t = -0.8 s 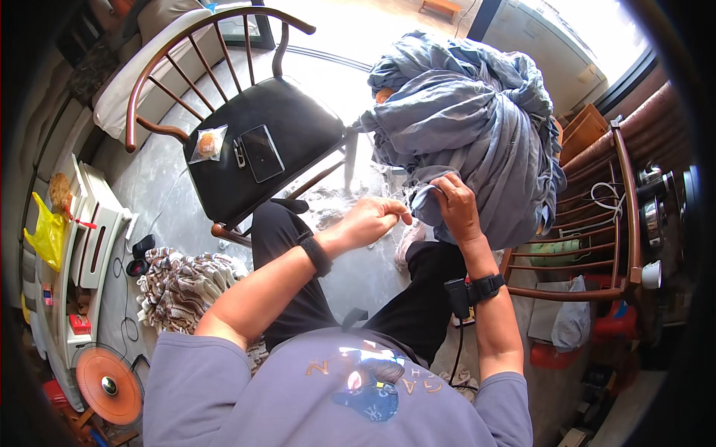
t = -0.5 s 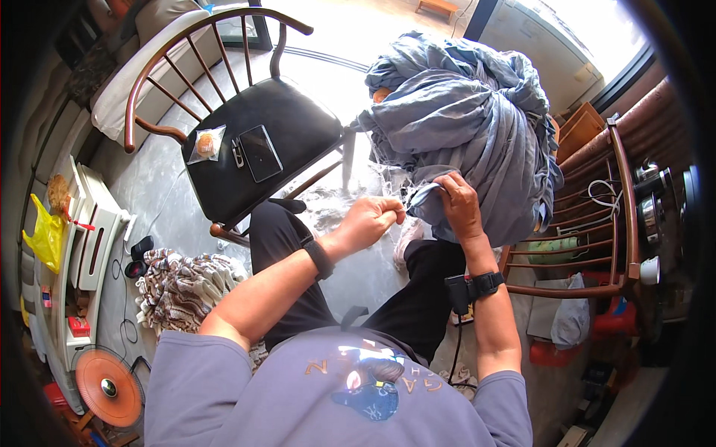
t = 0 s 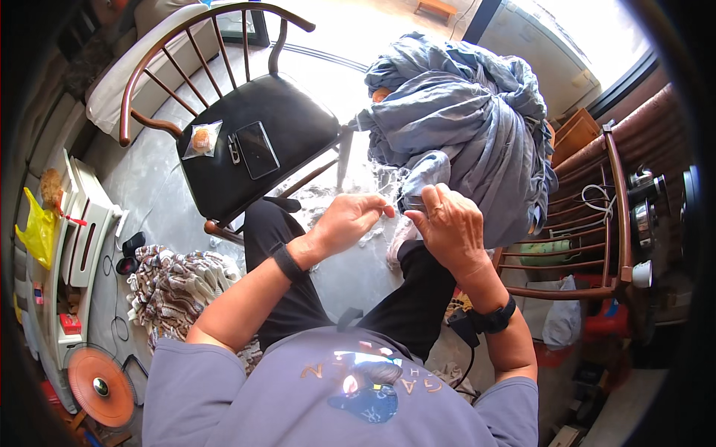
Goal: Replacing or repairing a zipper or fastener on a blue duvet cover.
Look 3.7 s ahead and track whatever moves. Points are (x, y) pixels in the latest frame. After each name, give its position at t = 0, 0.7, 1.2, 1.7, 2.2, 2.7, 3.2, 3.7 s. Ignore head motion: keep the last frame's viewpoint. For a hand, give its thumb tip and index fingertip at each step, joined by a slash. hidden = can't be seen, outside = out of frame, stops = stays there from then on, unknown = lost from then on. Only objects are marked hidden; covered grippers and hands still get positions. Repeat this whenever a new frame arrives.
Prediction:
blue duvet cover: (459, 136) (456, 135) (457, 132) (466, 132) (471, 131) stops
small dark thread snips: (412, 203) (454, 192) (472, 185) (486, 194) (491, 188) (485, 196) (455, 189) hidden
left hand: (378, 212)/(390, 213) (327, 200)/(345, 198) (386, 195)/(384, 188) (437, 164)/(434, 164) (432, 166)/(431, 168) (426, 158)/(427, 159) (447, 178)/(447, 175) (440, 172)/(441, 169)
right hand: (415, 209)/(432, 201) (429, 199)/(445, 188) (452, 188)/(453, 186) (477, 185)/(478, 186) (478, 182)/(472, 194) (471, 187)/(469, 200) (460, 192)/(461, 199) (458, 193)/(460, 200)

